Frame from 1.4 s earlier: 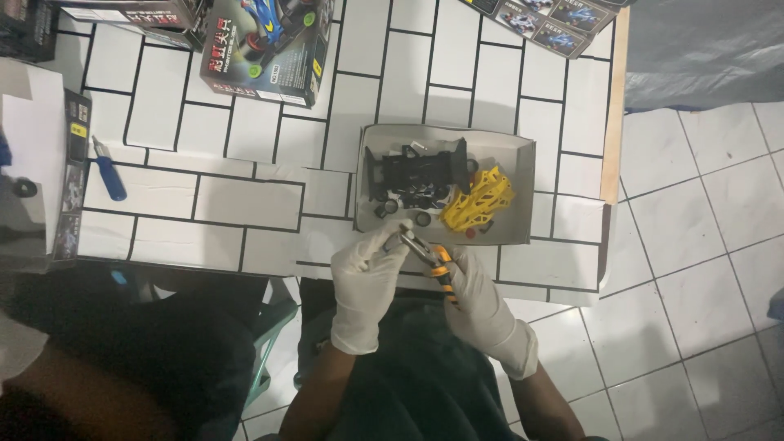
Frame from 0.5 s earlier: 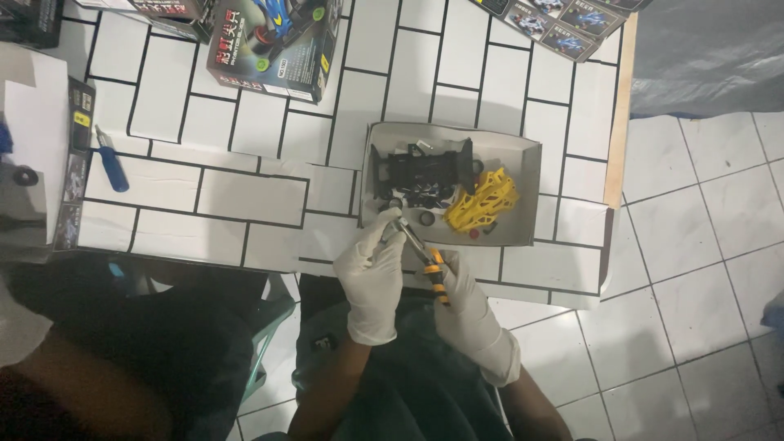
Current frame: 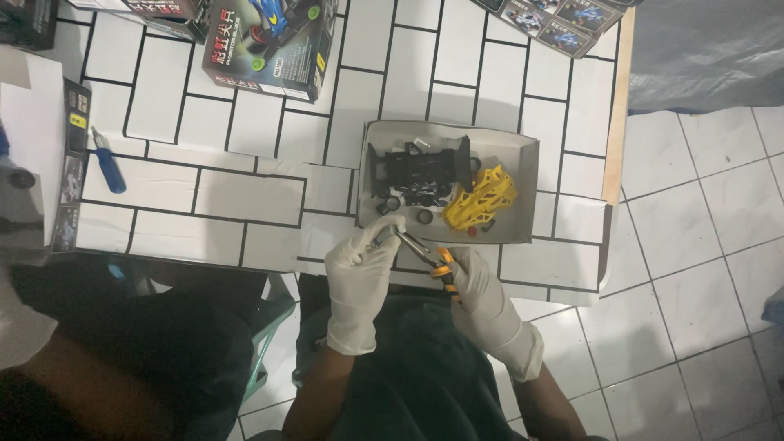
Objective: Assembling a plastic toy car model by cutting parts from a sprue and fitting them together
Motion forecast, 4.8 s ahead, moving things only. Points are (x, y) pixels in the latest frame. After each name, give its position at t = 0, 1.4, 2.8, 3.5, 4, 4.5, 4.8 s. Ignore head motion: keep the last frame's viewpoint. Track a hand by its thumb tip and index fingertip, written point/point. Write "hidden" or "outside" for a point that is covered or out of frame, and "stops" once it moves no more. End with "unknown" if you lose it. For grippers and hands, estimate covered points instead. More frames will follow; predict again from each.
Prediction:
pliers with orange and black handles: (441, 266) (425, 260) (408, 256) (412, 255) (416, 257) stops
small silver motor: (385, 234) (390, 211) (390, 203) stops
left hand: (401, 240)/(398, 219) (402, 205)/(395, 194) (391, 201)/(394, 191) (394, 198)/(400, 194) (396, 208)/(396, 203) (403, 211)/(396, 192) (398, 209)/(396, 199)
right hand: (461, 280)/(447, 269) (424, 286)/(425, 256) (410, 294)/(403, 262) (422, 292)/(406, 259) (418, 288)/(408, 252) (415, 291)/(409, 264) (422, 290)/(418, 255)

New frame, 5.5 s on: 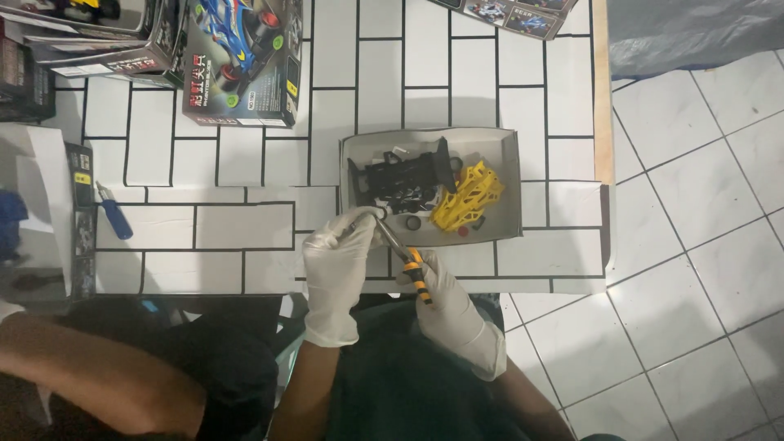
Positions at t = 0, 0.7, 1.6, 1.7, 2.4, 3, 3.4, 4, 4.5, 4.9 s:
left hand: (371, 219)/(369, 211) (374, 217)/(376, 208) (386, 221)/(380, 213) (387, 221)/(381, 213) (378, 226)/(380, 219) (378, 229)/(381, 222) (381, 220)/(384, 212) (379, 227)/(374, 216) (380, 225)/(382, 221) (378, 227)/(379, 229)

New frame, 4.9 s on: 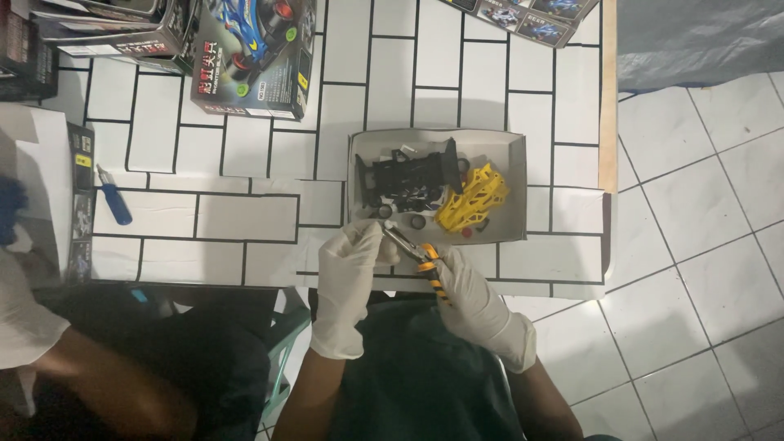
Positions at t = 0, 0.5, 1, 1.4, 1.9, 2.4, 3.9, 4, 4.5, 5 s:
pliers with orange and black handles: (425, 261) (421, 263) (420, 263) (419, 263) (414, 266) (415, 266) (420, 239) (376, 234) (273, 215) (260, 221)
small silver motor: (375, 229) (375, 225) (380, 219) (385, 217) (381, 219) (382, 219) hidden hidden (398, 154) (402, 151)
left hand: (387, 224)/(387, 226) (384, 218)/(388, 211) (389, 219)/(391, 209) (391, 215)/(393, 204) (390, 215)/(392, 205) (393, 216)/(390, 203) (434, 248)/(421, 233) (396, 240)/(382, 224) (292, 219)/(279, 215) (268, 230)/(236, 222)
right hand: (437, 279)/(423, 261) (431, 272)/(419, 266) (427, 295)/(418, 267) (423, 294)/(414, 263) (414, 297)/(405, 268) (408, 296)/(405, 268) (433, 258)/(422, 290) (415, 267)/(416, 290) (393, 179)/(398, 173) (406, 177)/(398, 172)

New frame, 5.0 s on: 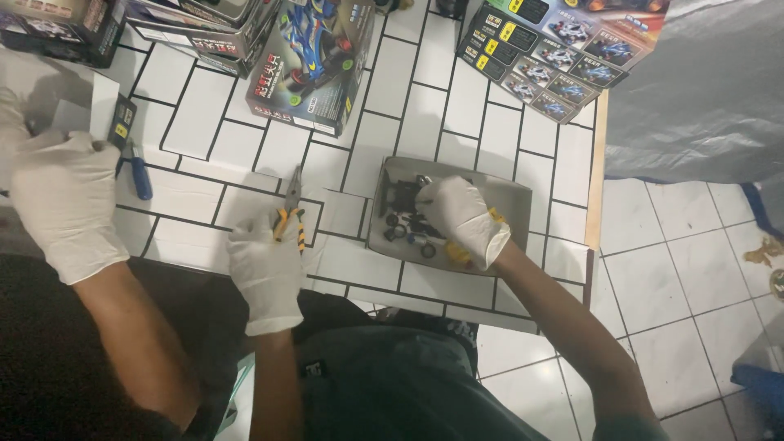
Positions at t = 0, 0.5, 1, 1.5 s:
left hand: (298, 227)/(268, 214) (414, 253)/(372, 208) (413, 254)/(373, 212) (425, 267)/(372, 215)
right hand: (423, 205)/(415, 199) (418, 207)/(419, 202) (433, 234)/(438, 230) (518, 264)/(529, 233)

